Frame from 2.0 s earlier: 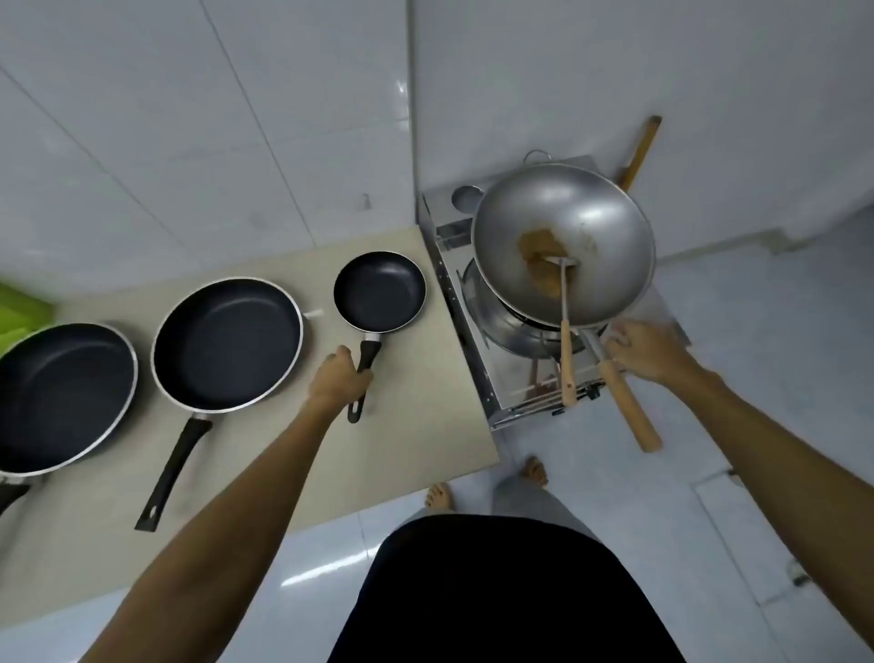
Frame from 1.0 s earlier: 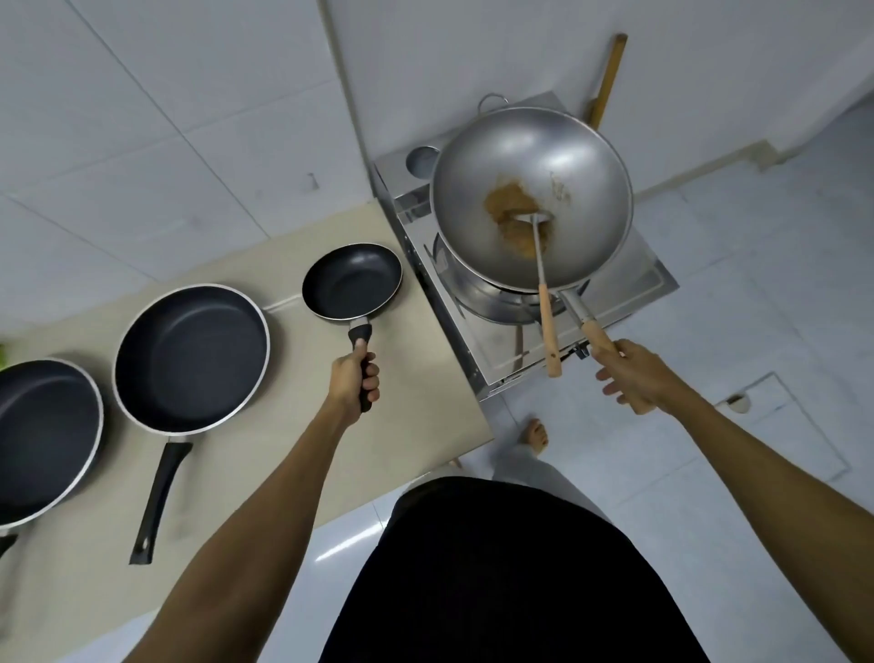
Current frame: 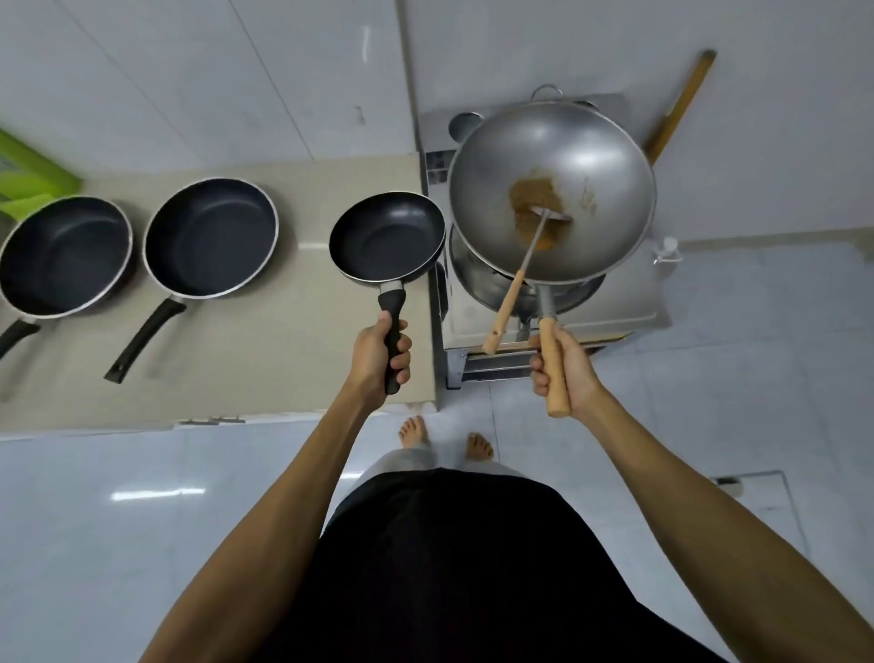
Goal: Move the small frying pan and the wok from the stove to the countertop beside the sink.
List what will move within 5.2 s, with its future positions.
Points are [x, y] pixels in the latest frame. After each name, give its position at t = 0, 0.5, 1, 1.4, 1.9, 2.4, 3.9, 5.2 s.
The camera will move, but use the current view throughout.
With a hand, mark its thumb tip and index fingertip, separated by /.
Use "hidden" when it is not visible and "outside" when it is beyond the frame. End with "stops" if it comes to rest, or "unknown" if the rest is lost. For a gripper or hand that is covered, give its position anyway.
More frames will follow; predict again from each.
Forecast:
small black frying pan: [386, 238] [338, 260] [68, 335] outside outside outside outside outside
steel wok with wooden handle and spatula: [552, 194] [531, 186] [319, 209] [79, 258] outside outside outside outside
left hand: [387, 315]/[404, 331] [351, 344]/[373, 357] [109, 430]/[143, 435] outside outside outside outside outside
right hand: [548, 326]/[528, 349] [547, 325]/[540, 358] [374, 353]/[380, 385] [167, 390]/[183, 419] outside outside outside outside

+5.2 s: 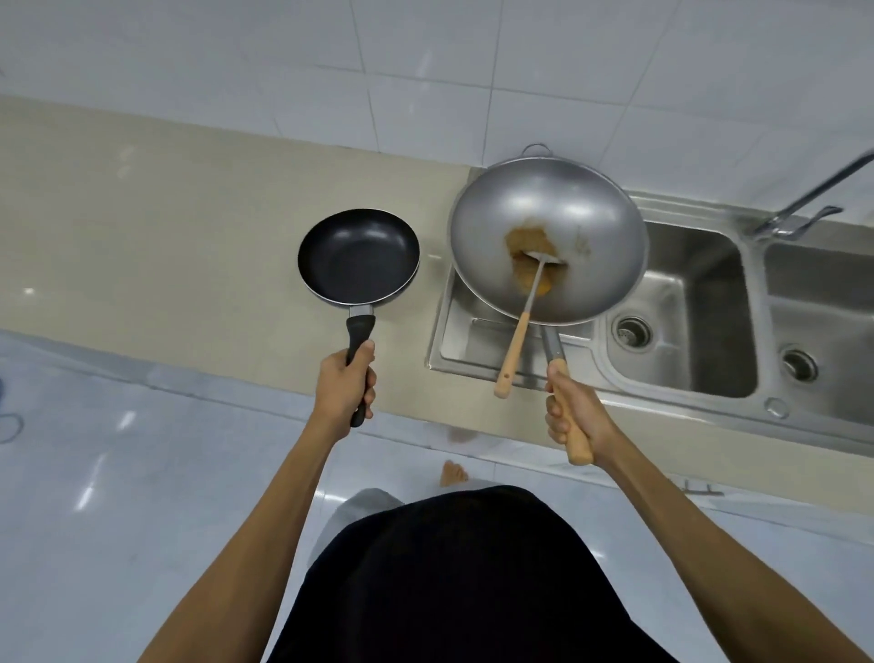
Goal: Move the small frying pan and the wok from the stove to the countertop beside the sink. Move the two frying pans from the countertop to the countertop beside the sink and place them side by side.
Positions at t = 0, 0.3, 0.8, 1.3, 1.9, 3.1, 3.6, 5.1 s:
small black frying pan: [359, 257] [361, 235] [369, 211] [371, 210] [377, 213] [373, 217] [373, 217] hidden
left hand: [369, 343]/[373, 363] [357, 315]/[350, 337] [347, 279]/[337, 295] [351, 272]/[344, 289] [355, 301]/[355, 298] [481, 327]/[483, 294] [799, 523]/[782, 459] outside
right hand: [546, 366]/[547, 393] [520, 361]/[520, 384] [489, 366]/[498, 373] [488, 366]/[501, 374] [489, 375]/[510, 380] [591, 422]/[625, 431] outside outside

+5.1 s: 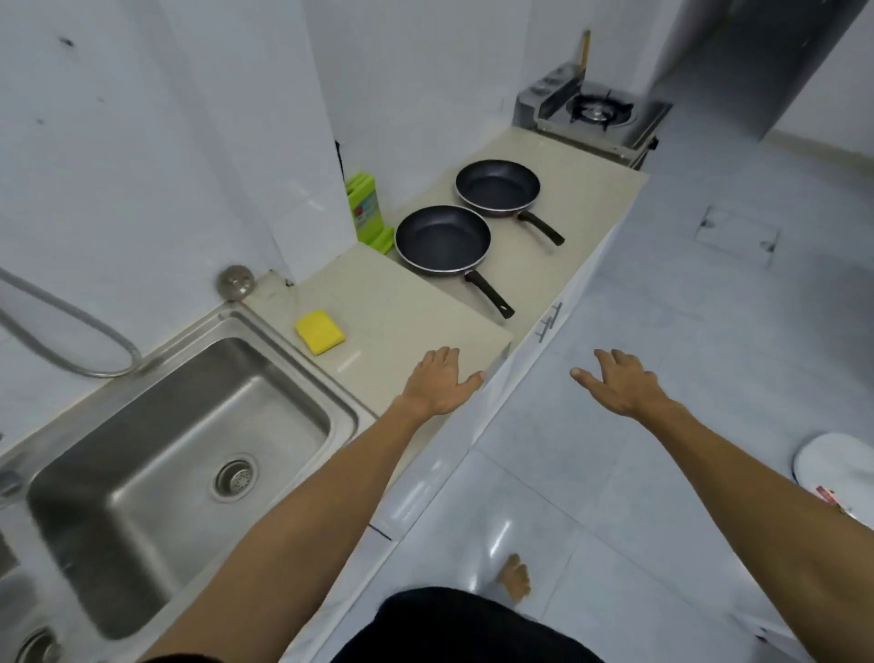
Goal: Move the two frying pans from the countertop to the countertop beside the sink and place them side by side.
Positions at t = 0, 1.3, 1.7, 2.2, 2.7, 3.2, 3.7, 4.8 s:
large black frying pan: [442, 239] [442, 239] [442, 239] [443, 235] [456, 230] [460, 209] [452, 210] [355, 595]
large black frying pan: [497, 186] [497, 186] [497, 186] [497, 186] [502, 190] [504, 175] [488, 166] [348, 346]
left hand: [480, 372]/[451, 352] [511, 272]/[487, 275] [504, 276]/[476, 275] [491, 283]/[483, 293] [519, 257]/[523, 268] [519, 231]/[529, 241] [531, 246]/[543, 255] [507, 582]/[524, 565]
right hand: [575, 368]/[600, 352] [550, 236]/[553, 227] [539, 222]/[542, 220] [540, 233]/[538, 230] [547, 224]/[552, 227] [549, 187]/[559, 197] [552, 180]/[566, 194] [483, 359]/[504, 368]

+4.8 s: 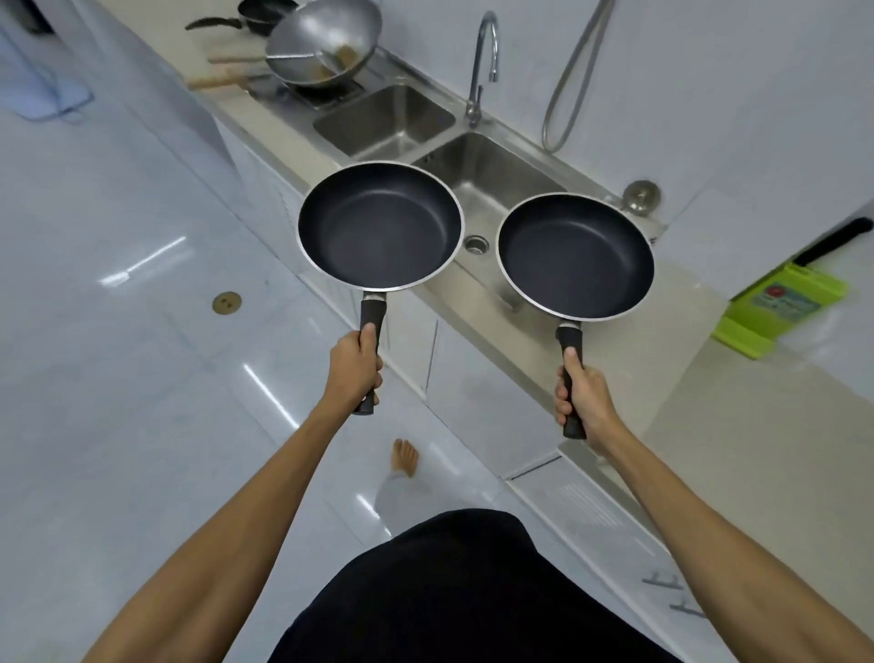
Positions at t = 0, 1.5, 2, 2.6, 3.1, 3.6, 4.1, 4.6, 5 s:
large black frying pan: [380, 226] outside outside outside outside outside outside outside outside
large black frying pan: [575, 257] [254, 24] outside outside outside outside outside outside outside
left hand: [368, 327]/[377, 353] [63, 64]/[81, 88] [41, 15]/[58, 39] outside outside outside outside outside outside
right hand: [567, 351]/[560, 378] [216, 77]/[232, 90] [176, 17]/[188, 32] outside outside outside outside outside outside

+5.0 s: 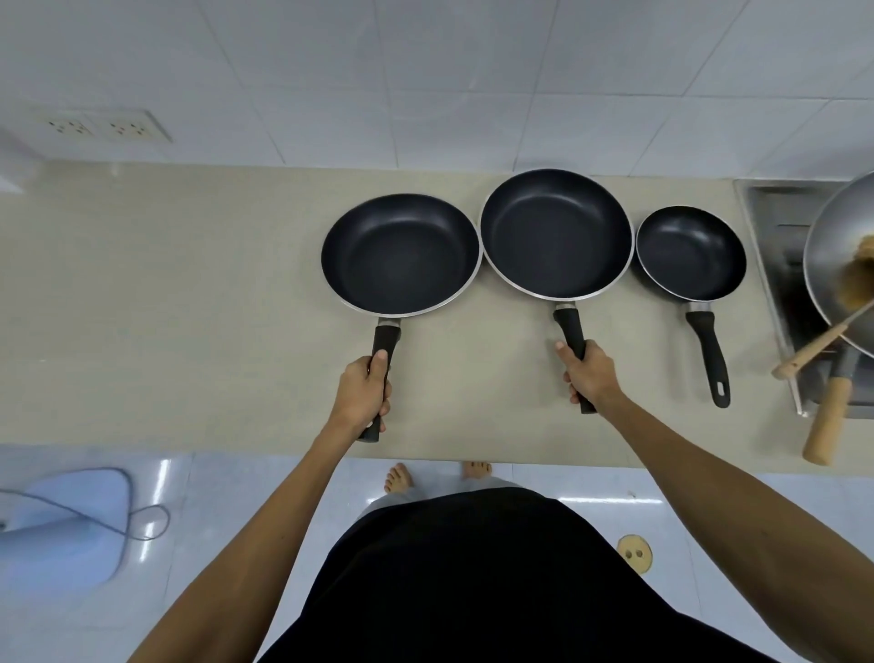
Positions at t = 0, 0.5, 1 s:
left hand: [381, 353]/[389, 376] [387, 366]/[395, 387] [398, 369]/[398, 385]

